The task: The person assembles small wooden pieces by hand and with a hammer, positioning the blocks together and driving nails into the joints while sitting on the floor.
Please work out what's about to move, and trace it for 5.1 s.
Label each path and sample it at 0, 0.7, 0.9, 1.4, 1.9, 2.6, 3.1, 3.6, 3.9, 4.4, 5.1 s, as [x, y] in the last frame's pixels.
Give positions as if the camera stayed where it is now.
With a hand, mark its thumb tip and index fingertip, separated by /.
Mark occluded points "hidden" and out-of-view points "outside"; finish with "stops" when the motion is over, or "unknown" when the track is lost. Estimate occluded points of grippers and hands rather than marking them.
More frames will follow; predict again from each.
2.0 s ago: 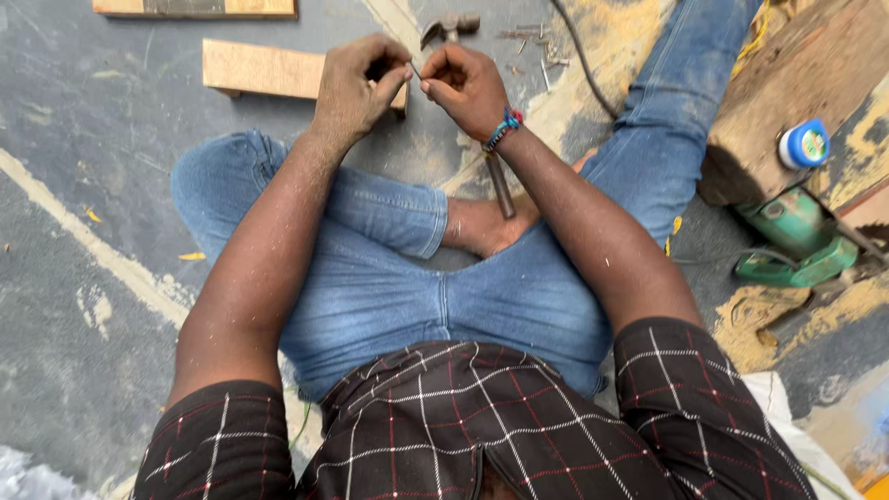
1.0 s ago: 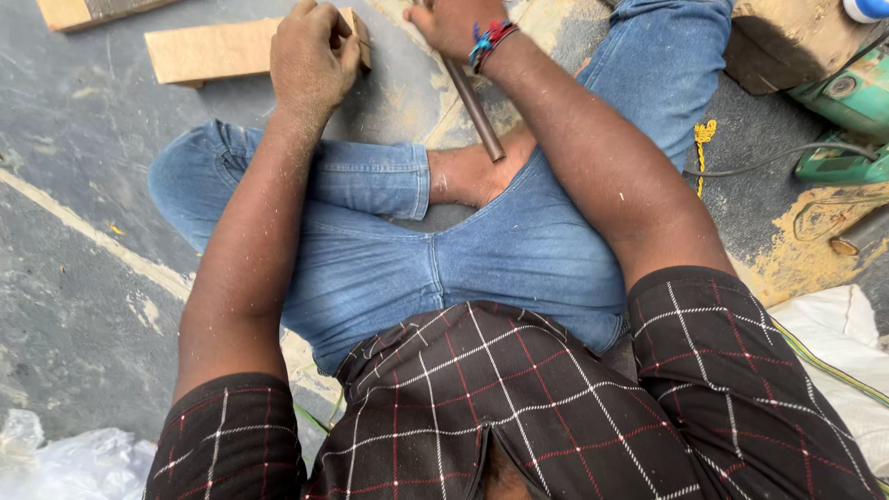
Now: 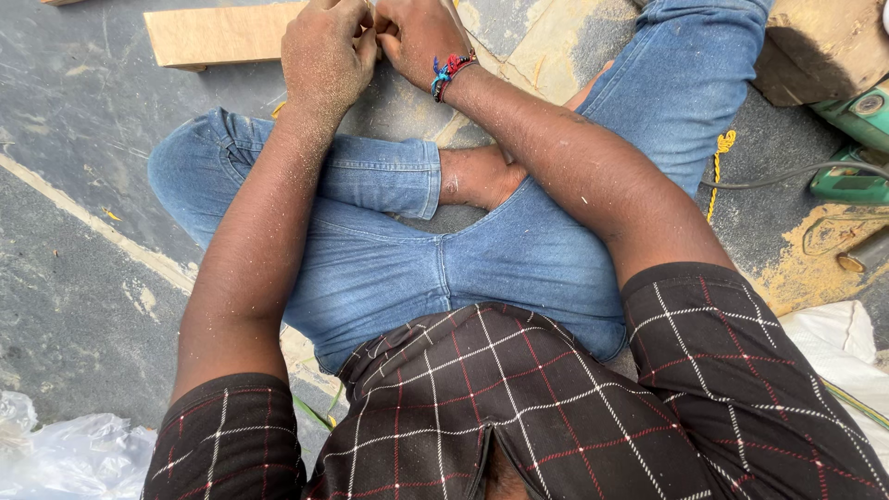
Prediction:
left hand: [367, 27]/[364, 16] [348, 35]/[350, 18] [347, 39]/[353, 21] [353, 40]/[356, 21] [353, 41]/[351, 22] [354, 40]/[365, 30] [359, 36]/[356, 28] [362, 48]/[356, 41] [365, 52]/[367, 34] [361, 51]/[367, 30] [365, 48]/[371, 19]
right hand: [383, 30]/[382, 24] [382, 32]/[379, 31] [381, 33]/[374, 26] [381, 34]/[376, 27] [383, 35]/[377, 29] [375, 56]/[382, 14] [377, 49]/[390, 24] [378, 51]/[388, 18] [386, 54]/[385, 6] [381, 43]/[385, 35] outside

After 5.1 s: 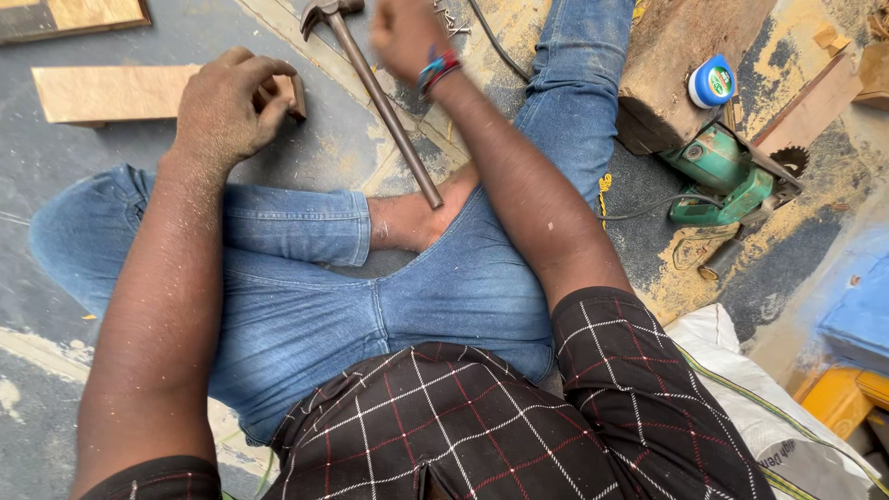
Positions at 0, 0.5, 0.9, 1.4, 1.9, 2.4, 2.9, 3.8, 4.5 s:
small thin wooden piece: [299, 97] [299, 97] [299, 97] [299, 97] [299, 97] [299, 97] [305, 109] [323, 86] [307, 90]
left hand: [283, 101]/[287, 75] [269, 80]/[265, 61] [267, 78]/[260, 64] [263, 82]/[254, 60] [308, 117]/[300, 108] [281, 123]/[263, 82] [292, 119]/[289, 78] [294, 109]/[282, 53] [289, 115]/[279, 58]

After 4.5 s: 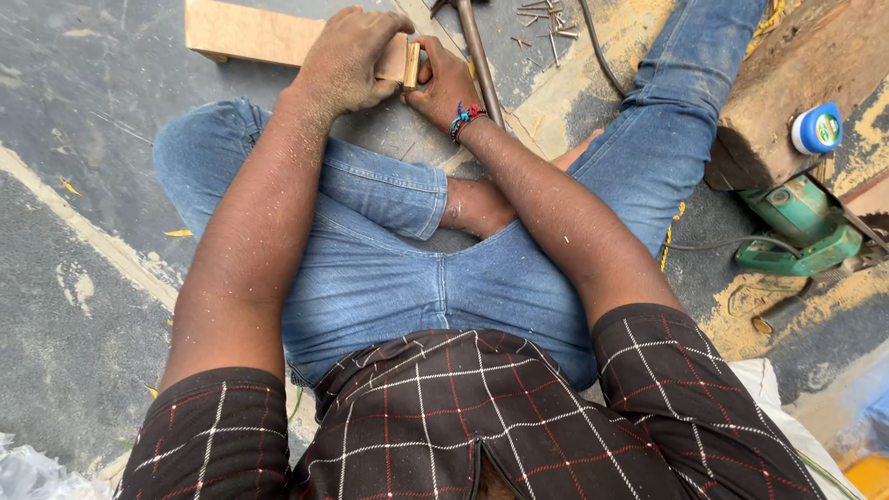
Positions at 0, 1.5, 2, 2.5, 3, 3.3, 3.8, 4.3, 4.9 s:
long pale wooden block: [292, 40] hidden hidden [303, 38] [313, 34] [313, 35] [311, 36] [306, 35] [317, 36]
right hand: [405, 99]/[411, 46] [403, 92]/[408, 39] [412, 84]/[408, 45] [412, 84]/[411, 42] [409, 81]/[413, 43] [409, 82]/[413, 45] [411, 84]/[412, 43] [418, 103]/[425, 82] [409, 88]/[415, 35]

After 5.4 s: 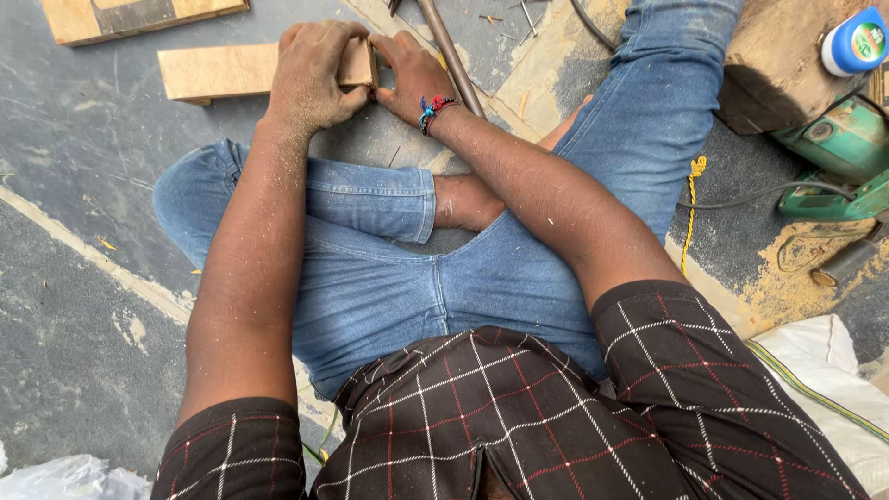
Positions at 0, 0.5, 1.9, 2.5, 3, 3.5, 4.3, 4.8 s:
claw hammer: [453, 62] [453, 62] [453, 62] [453, 62] [482, 21] [451, 33] [399, 22] [354, 26]
long pale wooden block: [261, 71] [259, 64] [152, 45] stops
small thin wooden piece: [374, 69] [371, 65] [276, 56] stops
left hand: [362, 87]/[361, 33] [357, 88]/[360, 30] [364, 159]/[368, 148] [364, 151]/[361, 143] [324, 63]/[326, 39] outside [228, 8]/outside [250, 15]/[241, 5]
right hand: [377, 91]/[374, 35] [378, 92]/[373, 35] [436, 111]/[445, 77] [417, 107]/[433, 63] [486, 93]/[488, 80] [451, 119]/[461, 108] [369, 88]/[381, 93] [357, 127]/[367, 126]

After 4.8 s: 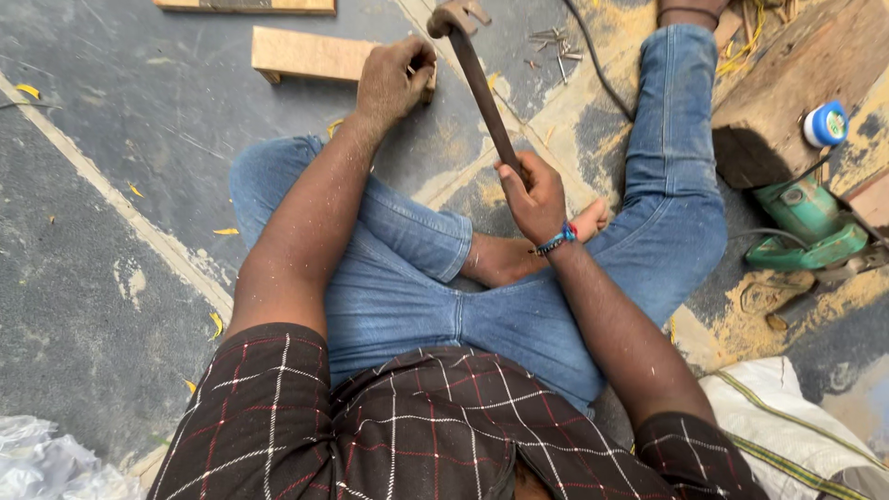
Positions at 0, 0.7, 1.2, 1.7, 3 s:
right hand: [501, 172]/[501, 173] [498, 179]/[501, 173] [499, 179]/[505, 173] [503, 178]/[511, 161] [504, 178]/[514, 157]

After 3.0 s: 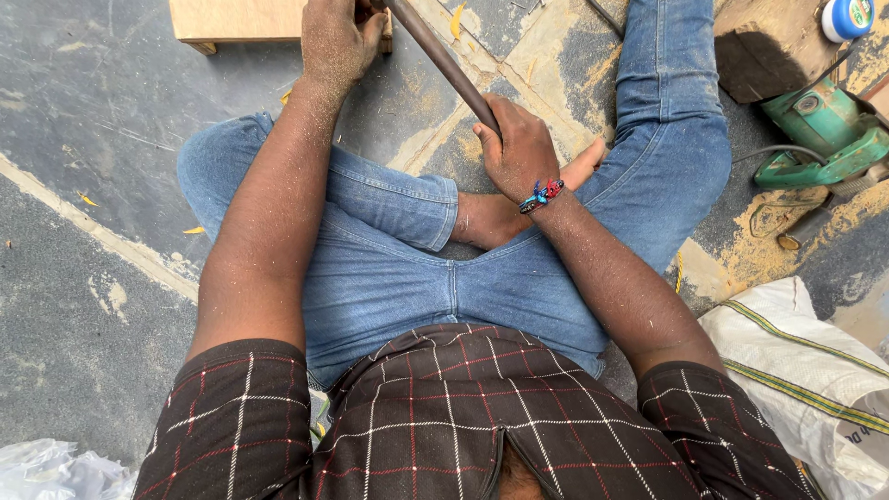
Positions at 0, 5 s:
right hand: [476, 126]/[484, 98] [395, 40]/[401, 26]

